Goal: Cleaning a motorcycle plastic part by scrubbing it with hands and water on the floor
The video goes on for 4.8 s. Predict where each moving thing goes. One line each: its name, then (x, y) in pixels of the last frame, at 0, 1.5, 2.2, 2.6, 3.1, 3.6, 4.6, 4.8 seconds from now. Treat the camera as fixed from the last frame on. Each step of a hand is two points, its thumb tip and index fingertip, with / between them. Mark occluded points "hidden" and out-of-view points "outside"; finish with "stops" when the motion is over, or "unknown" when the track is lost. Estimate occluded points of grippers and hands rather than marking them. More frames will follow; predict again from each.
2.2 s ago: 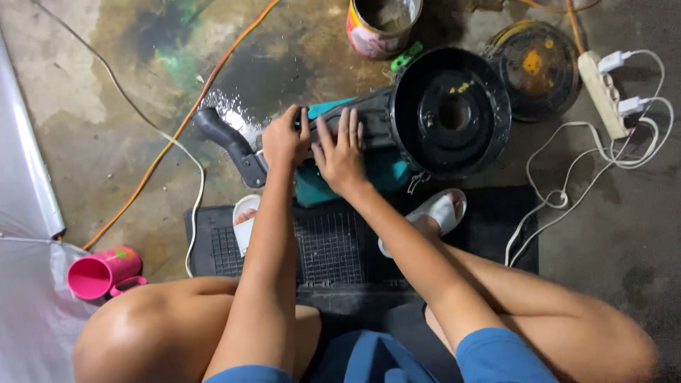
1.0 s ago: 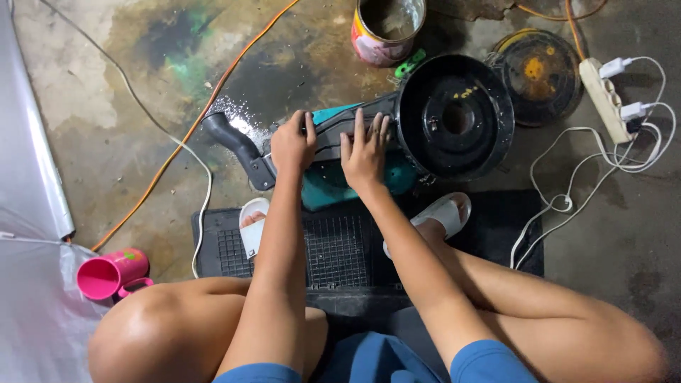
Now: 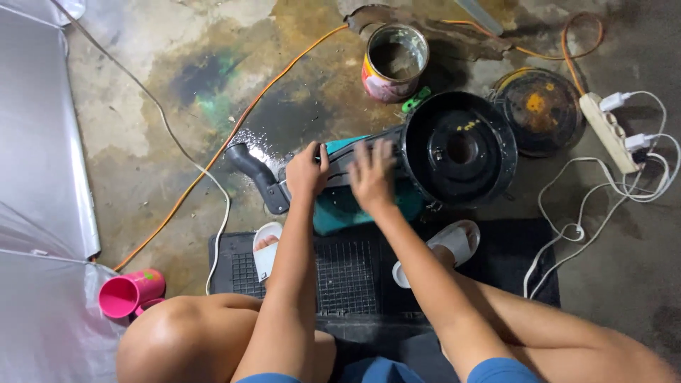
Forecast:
right hand: (349, 164)/(357, 143) (341, 171)/(350, 147) (338, 174)/(343, 150) (355, 154)/(367, 131) (330, 177)/(333, 153) (353, 156)/(367, 132) (348, 162)/(360, 137) (333, 176)/(337, 150)

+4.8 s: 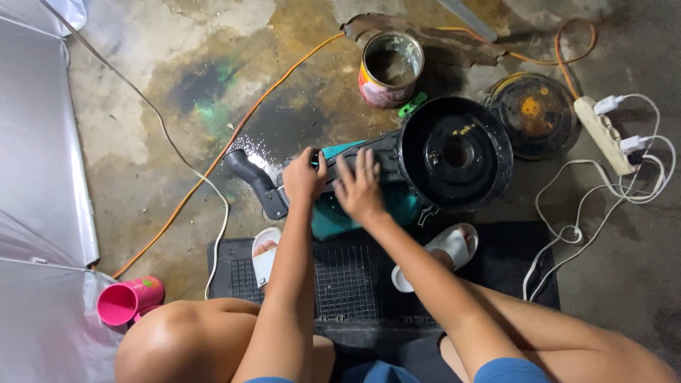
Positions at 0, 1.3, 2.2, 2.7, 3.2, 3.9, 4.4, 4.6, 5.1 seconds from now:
right hand: (334, 182)/(338, 156) (333, 184)/(338, 159) (339, 177)/(346, 153) (343, 174)/(348, 150) (331, 186)/(336, 162) (332, 187)/(336, 163) (345, 170)/(357, 146) (328, 189)/(332, 164) (349, 167)/(363, 144)

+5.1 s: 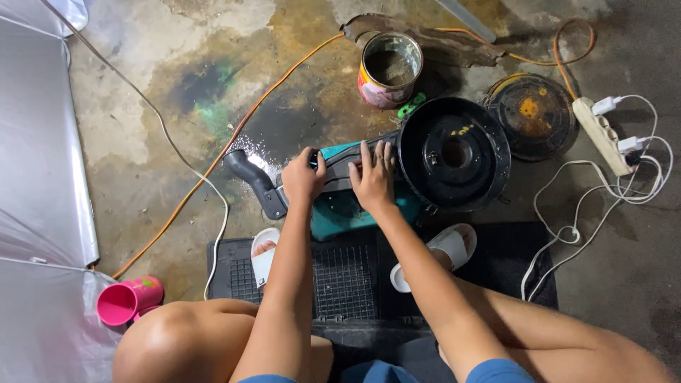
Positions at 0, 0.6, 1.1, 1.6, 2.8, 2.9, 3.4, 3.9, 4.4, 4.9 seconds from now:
right hand: (349, 164)/(363, 141) (334, 187)/(338, 162) (349, 166)/(363, 142) (330, 188)/(334, 163) (337, 178)/(343, 153) (346, 169)/(358, 145) (335, 179)/(340, 154) (330, 176)/(335, 153) (344, 164)/(351, 141) (327, 185)/(329, 160)

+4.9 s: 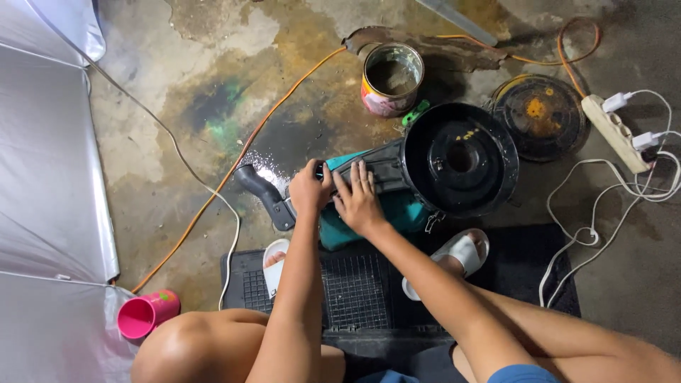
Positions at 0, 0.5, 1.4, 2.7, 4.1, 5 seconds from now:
right hand: (333, 196)/(334, 172) (345, 181)/(353, 158) (346, 180)/(356, 156) (336, 187)/(341, 163) (347, 175)/(358, 151) (348, 183)/(357, 157)

